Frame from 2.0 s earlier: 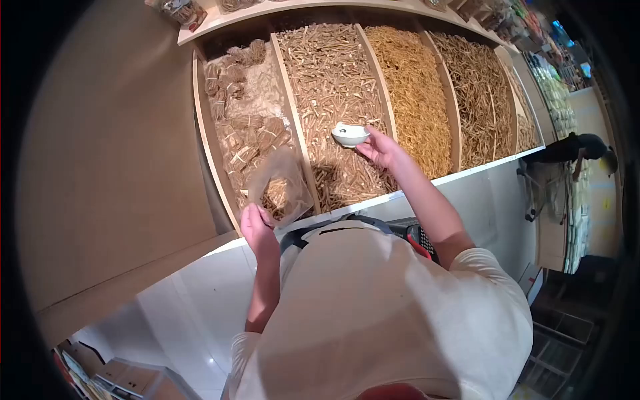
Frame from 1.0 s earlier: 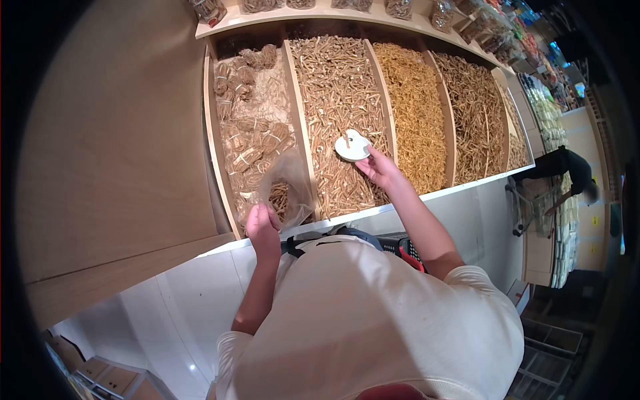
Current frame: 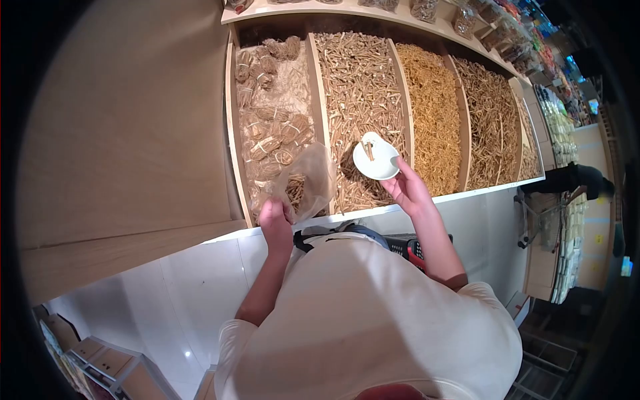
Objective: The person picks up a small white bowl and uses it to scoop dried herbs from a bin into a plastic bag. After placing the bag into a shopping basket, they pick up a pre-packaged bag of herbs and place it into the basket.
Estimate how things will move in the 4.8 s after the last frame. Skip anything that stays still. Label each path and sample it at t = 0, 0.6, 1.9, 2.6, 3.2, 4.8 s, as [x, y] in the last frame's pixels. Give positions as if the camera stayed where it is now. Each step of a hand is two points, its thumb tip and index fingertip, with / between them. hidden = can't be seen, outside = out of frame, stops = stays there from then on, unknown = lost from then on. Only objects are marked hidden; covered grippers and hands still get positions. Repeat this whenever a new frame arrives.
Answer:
small white bowl: [376, 157] [328, 177] [386, 155] [370, 163] [353, 168] [369, 155]
left hand: [276, 198]/[285, 208] [280, 200]/[288, 210] [287, 201]/[294, 212] [289, 194]/[295, 207] [289, 199]/[296, 212] [285, 204]/[294, 214]
right hand: [399, 158]/[387, 157] [338, 195]/[343, 175] [401, 152]/[392, 155] [393, 160]/[381, 160] [365, 183]/[374, 166] [385, 155]/[372, 155]

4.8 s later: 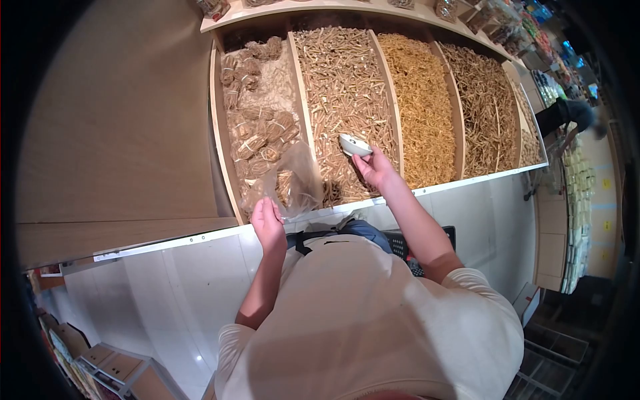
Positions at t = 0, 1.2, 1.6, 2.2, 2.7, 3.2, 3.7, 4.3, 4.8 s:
small white bowl: [355, 146] [313, 175] [300, 170] [344, 152] [347, 140] [348, 130] [358, 131] [299, 168] [306, 149]
clear plastic bag of herbs: [289, 184] [282, 179] [282, 187] [283, 185] [283, 182] [284, 182] [286, 176] [272, 182] [273, 182]
right hand: [372, 145]/[359, 146] [332, 174]/[330, 168] [310, 191]/[319, 165] [358, 146]/[344, 155] [362, 133]/[349, 140] [363, 125]/[355, 128] [374, 133]/[367, 132] [319, 162]/[313, 157] [320, 159]/[326, 139]

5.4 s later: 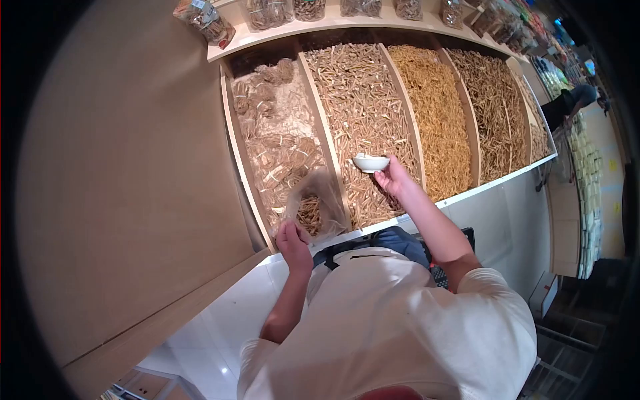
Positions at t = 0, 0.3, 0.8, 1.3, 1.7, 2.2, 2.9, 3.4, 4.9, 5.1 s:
small white bowl: [371, 163] [376, 153] [376, 142] [349, 190] [319, 200] [377, 176] [379, 145] [414, 150] [390, 201] [392, 213]
clear plastic bag of herbs: [314, 206] [314, 206] [313, 204] [310, 207] [313, 214] [322, 211] [327, 207] stops
left hand: [288, 220]/[298, 230] [287, 220]/[297, 227] [287, 219]/[295, 229] [292, 218]/[300, 228] [292, 221]/[301, 231] [292, 227]/[302, 237] [301, 222]/[312, 232] [302, 220]/[314, 230] [307, 217]/[317, 227] [309, 218]/[318, 228]
right hand: [387, 153]/[376, 159] [391, 146]/[381, 150] [392, 139]/[382, 142] [372, 177]/[358, 179] [333, 217]/[335, 194] [395, 166]/[384, 173] [395, 144]/[383, 144] [418, 138]/[418, 141] [403, 185]/[393, 193] [405, 199]/[394, 207]

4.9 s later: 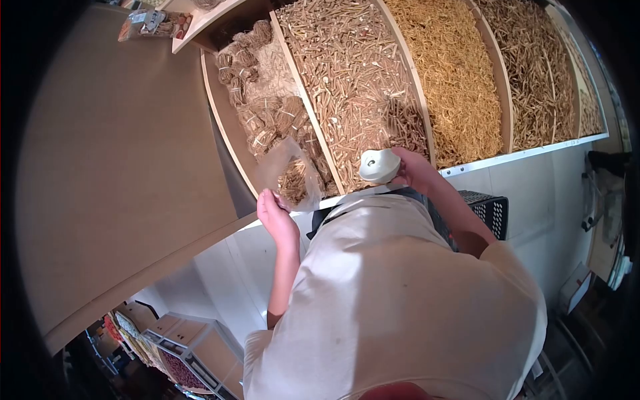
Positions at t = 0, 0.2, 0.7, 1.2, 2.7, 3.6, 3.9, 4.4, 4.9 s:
small white bowl: [379, 166] [381, 180] [383, 189] [375, 178] [370, 144] [312, 154] [370, 158] [351, 187] [366, 171]
right hand: [395, 148]/[384, 157] [398, 165]/[385, 173] [400, 181]/[388, 186] [393, 171]/[381, 173] [393, 144]/[387, 148] [324, 163]/[324, 140] [387, 146]/[378, 151] [365, 177]/[357, 185] [382, 167]/[372, 168]

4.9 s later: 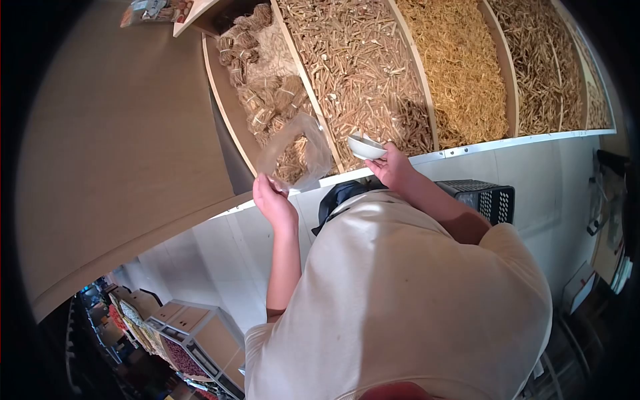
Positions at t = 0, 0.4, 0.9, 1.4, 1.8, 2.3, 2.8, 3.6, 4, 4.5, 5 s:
small white bowl: [366, 148] [367, 134] [367, 124] [355, 114] [294, 150] [298, 140] [393, 151] [384, 143] [379, 130] [367, 120] [275, 143]
clear plastic bag of herbs: [295, 154] [294, 153] [292, 152] [290, 152] [285, 165] [287, 162] [292, 150] [293, 152] [291, 151] [289, 149] [291, 160]
left hand: [259, 174]/[271, 183] [261, 172]/[273, 181] [265, 170]/[276, 178] [265, 163]/[275, 170] [262, 170]/[272, 178] [252, 179]/[261, 186] [258, 169]/[266, 177] [262, 168]/[270, 179] [262, 164]/[271, 175] [267, 163]/[276, 173] [259, 169]/[268, 177]
right hand: [382, 145]/[372, 146] [387, 129]/[378, 130] [385, 119]/[378, 122] [379, 106]/[374, 107] [300, 137]/[302, 133] [307, 151]/[309, 129] [409, 140]/[399, 150] [400, 131]/[392, 140] [394, 127]/[390, 129] [388, 117]/[381, 114] [285, 159]/[277, 135]

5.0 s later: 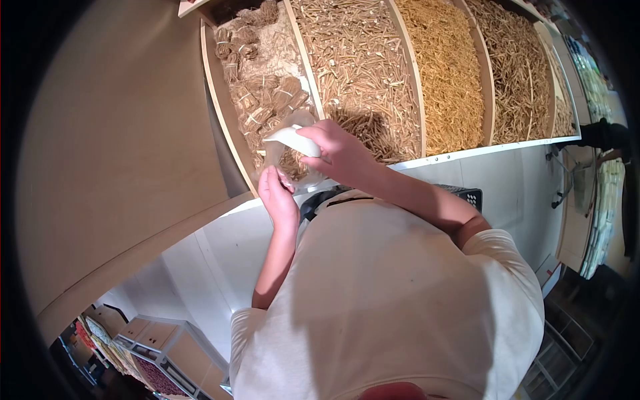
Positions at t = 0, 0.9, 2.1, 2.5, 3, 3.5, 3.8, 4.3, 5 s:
small white bowl: [295, 141] [369, 119] stops
small dried herb piece: hidden hidden hidden hidden hidden [349, 183] [349, 181] [354, 201] hidden
left hand: [270, 167]/[280, 176] [279, 174]/[278, 186] [352, 242]/[348, 241] [357, 220]/[354, 209] [353, 194]/[352, 186] [353, 184]/[352, 181] [353, 182]/[353, 180] [357, 202]/[355, 200] [357, 207]/[360, 207]
right hand: [308, 157]/[303, 132] [383, 127]/[389, 115] [388, 225]/[389, 225] [380, 207]/[382, 206] [380, 191]/[382, 187] [375, 186]/[374, 185] [373, 187]/[372, 187] [384, 192]/[385, 191] [411, 138]/[414, 135]

